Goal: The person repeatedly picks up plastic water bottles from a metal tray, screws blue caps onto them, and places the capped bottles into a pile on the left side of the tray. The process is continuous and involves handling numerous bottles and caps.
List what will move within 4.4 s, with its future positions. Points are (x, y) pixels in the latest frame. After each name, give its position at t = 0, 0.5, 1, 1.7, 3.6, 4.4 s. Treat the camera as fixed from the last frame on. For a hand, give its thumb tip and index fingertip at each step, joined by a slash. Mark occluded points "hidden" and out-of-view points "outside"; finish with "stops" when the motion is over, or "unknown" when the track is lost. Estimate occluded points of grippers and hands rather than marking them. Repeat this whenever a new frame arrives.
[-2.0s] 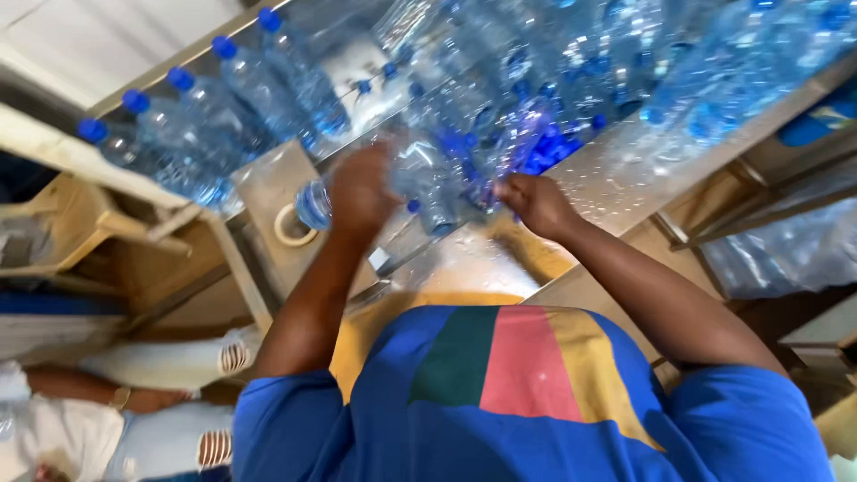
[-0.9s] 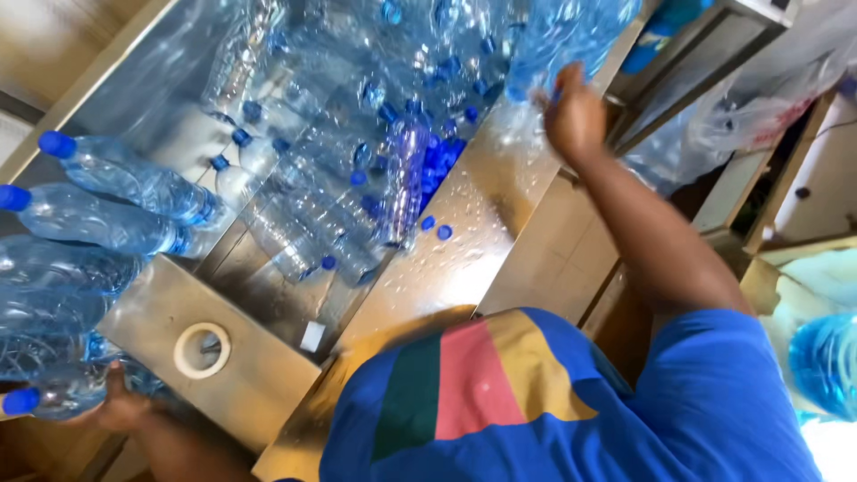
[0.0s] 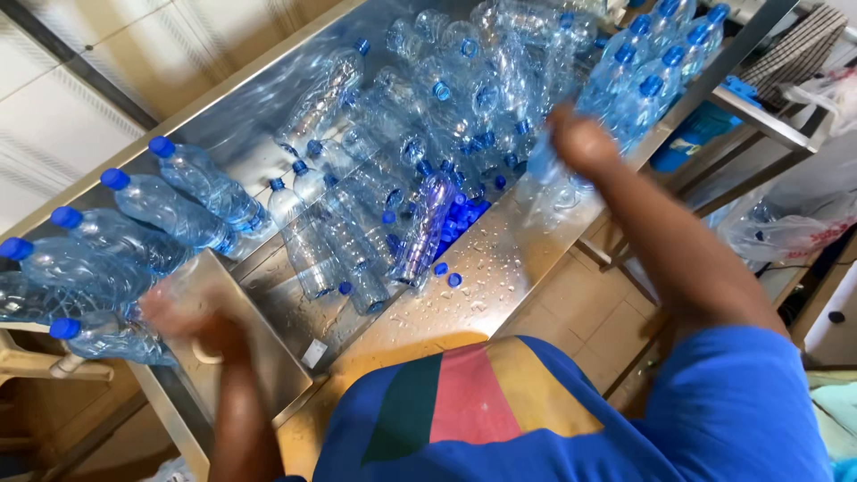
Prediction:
clear plastic water bottle: (552, 174) (432, 250) (415, 274) (302, 304) (133, 384) (133, 384)
clear plastic water bottle: hidden hidden hidden hidden (484, 242) (444, 273)
blue bottle cap: (441, 269) (431, 257) (422, 244) (403, 272) (87, 383) (87, 383)
blue bottle cap: (454, 280) (454, 280) (454, 280) hidden hidden (458, 236)
left hand: (198, 291)/(139, 301) (444, 297)/(417, 238) (413, 320)/(407, 261) (349, 304)/(352, 276) (403, 294)/(352, 215) (428, 319)/(430, 258)
right hand: (562, 116)/(554, 144) (428, 221)/(423, 213) (424, 250)/(420, 267) (409, 264)/(420, 291) (511, 211)/(497, 202) (453, 236)/(462, 254)

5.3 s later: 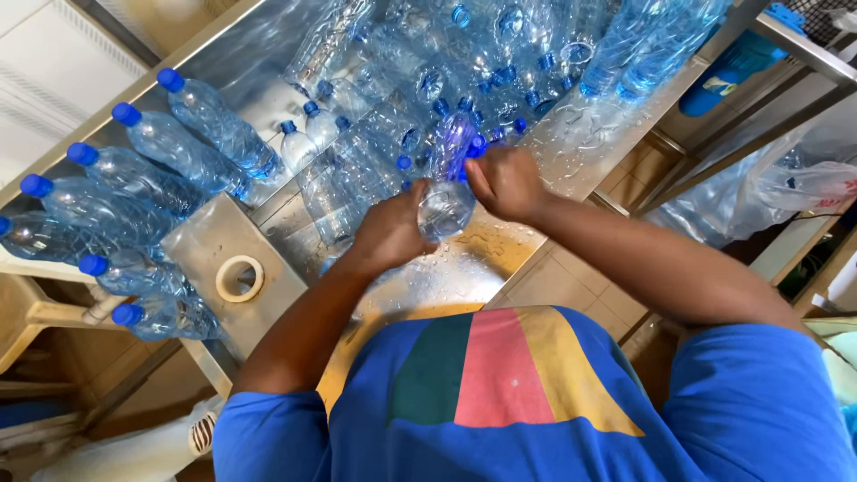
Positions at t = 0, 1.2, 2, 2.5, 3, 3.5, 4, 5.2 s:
clear plastic water bottle: (446, 209) (181, 374) (176, 362) (184, 349) stops
clear plastic water bottle: hidden hidden (621, 31) (620, 41) (512, 190) (444, 244) (475, 230) (450, 227)
blue bottle cap: (467, 169) (135, 386) (133, 366) (140, 351) stops
left hand: (433, 257)/(432, 190) (195, 340)/(115, 401) (205, 339)/(154, 374) (235, 305)/(177, 320) (381, 244)/(357, 225) (459, 279)/(447, 214) (493, 268)/(474, 206) (459, 267)/(436, 212)
right hand: (462, 181)/(476, 194) (492, 205)/(488, 196) outside outside (535, 146)/(525, 135) (431, 227)/(427, 225) (466, 235)/(465, 201) (479, 224)/(470, 202)

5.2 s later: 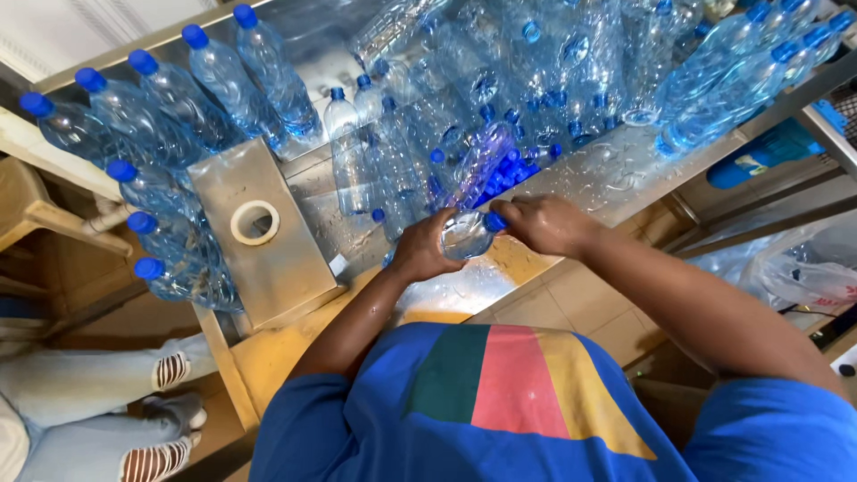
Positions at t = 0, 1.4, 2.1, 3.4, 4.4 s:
clear plastic water bottle: (466, 234) (409, 250) (189, 340) hidden (196, 306)
clear plastic water bottle: hidden hidden hidden (726, 98) (547, 169)
blue bottle cap: (494, 221) (427, 236) (141, 344) hidden (167, 297)
left hand: (468, 272)/(459, 215) (422, 282)/(403, 238) (220, 311)/(124, 365) unknown
right hand: (498, 236)/(495, 213) (449, 212)/(465, 241) (379, 247)/(384, 242) (771, 62)/(772, 44) (558, 139)/(557, 122)

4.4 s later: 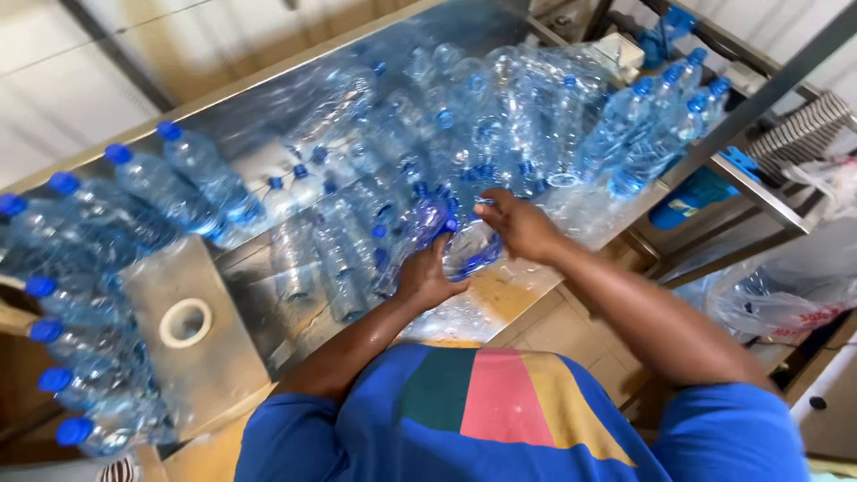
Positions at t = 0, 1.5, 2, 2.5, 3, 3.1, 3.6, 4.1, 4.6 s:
clear plastic water bottle: (471, 248) (83, 236) (34, 252) (75, 251) (66, 251) stops
clear plastic water bottle: hidden hidden hidden (608, 131) (608, 131) (608, 131) (599, 138) (610, 167) (461, 248)
blue bottle cap: hidden (26, 198) outside hidden hidden hidden hidden hidden hidden
left hand: (475, 289)/(452, 236) (118, 206)/outside (80, 196)/outside (135, 229)/(38, 265) (317, 251)/(281, 238) (325, 257)/(296, 245) (344, 259)/(327, 251) (355, 265)/(345, 258) (391, 243)/(427, 254)
right hand: (480, 216)/(480, 198) (490, 232)/(486, 223) (488, 235)/(494, 236) (479, 226)/(480, 229) (517, 212)/(510, 203) (563, 170)/(555, 166) (602, 83)/(622, 78) (630, 147)/(630, 140) (516, 225)/(501, 214)

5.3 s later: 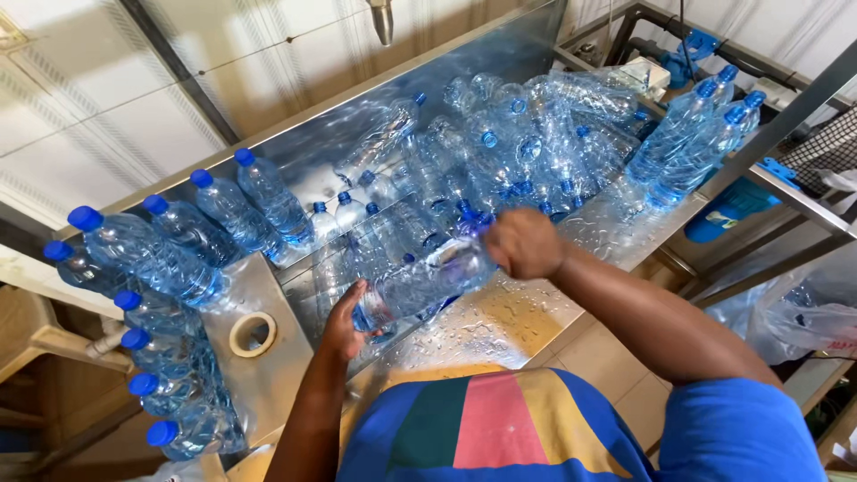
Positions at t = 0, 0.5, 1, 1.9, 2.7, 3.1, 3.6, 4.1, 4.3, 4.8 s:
clear plastic water bottle: (426, 284) (411, 260) (381, 273) (199, 235) stops
clear plastic water bottle: hidden hidden hidden (692, 157) (692, 157) (687, 163) (694, 169) (575, 228) (457, 257) (412, 292)
blue bottle cap: hidden hidden (381, 252) (159, 206) hidden hidden hidden (140, 193) stops
blue bottle cap: hidden hidden hidden (502, 256) (568, 252) hidden hidden hidden hidden hidden
left hand: (357, 284)/(365, 288) (339, 283)/(332, 275) (410, 309)/(372, 256) (220, 200)/(134, 249) (246, 236)/(182, 262) (279, 257)/(229, 271) (361, 265)/(331, 263) (424, 253)/(438, 253) (380, 265)/(394, 266) (339, 300)/(348, 301)
right hand: (482, 250)/(485, 242) (482, 225)/(494, 236) (371, 259)/(386, 238) (492, 263)/(487, 248) (554, 250)/(557, 245) (706, 129)/(723, 118) (712, 142)/(734, 115) (623, 204)/(613, 202) (526, 229)/(513, 224) (476, 252)/(472, 245)

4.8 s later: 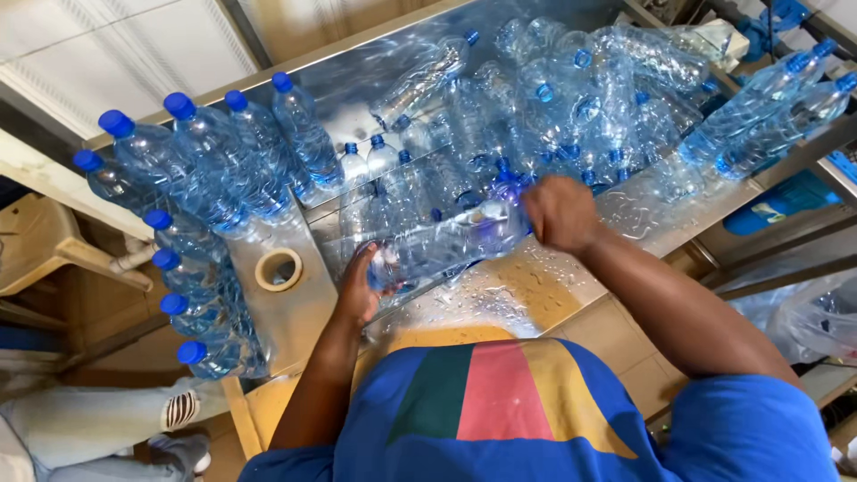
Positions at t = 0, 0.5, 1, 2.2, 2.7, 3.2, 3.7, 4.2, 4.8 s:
clear plastic water bottle: (449, 245) (435, 228) (391, 234) (190, 192) (195, 200) (262, 189) stops
clear plastic water bottle: (783, 127) (783, 127) hidden hidden hidden hidden (798, 119) (805, 129) (510, 199)
blue bottle cap: hidden (524, 195) hidden (133, 177) hidden hidden hidden hidden hidden
left hand: (371, 244)/(379, 246) (361, 239)/(359, 227) (426, 241)/(394, 202) (215, 185)/(120, 211) (201, 188)/(103, 215) (308, 201)/(255, 199) (430, 198)/(421, 188) (460, 193)/(451, 187) (451, 214)/(425, 183)
right hand: (522, 211)/(518, 204) (525, 184)/(525, 219) (353, 215)/(363, 210) (409, 201)/(404, 202) (551, 221)/(546, 209) (632, 184)/(626, 182) (844, 68)/outside (830, 105)/(826, 101) (576, 174)/(560, 188)

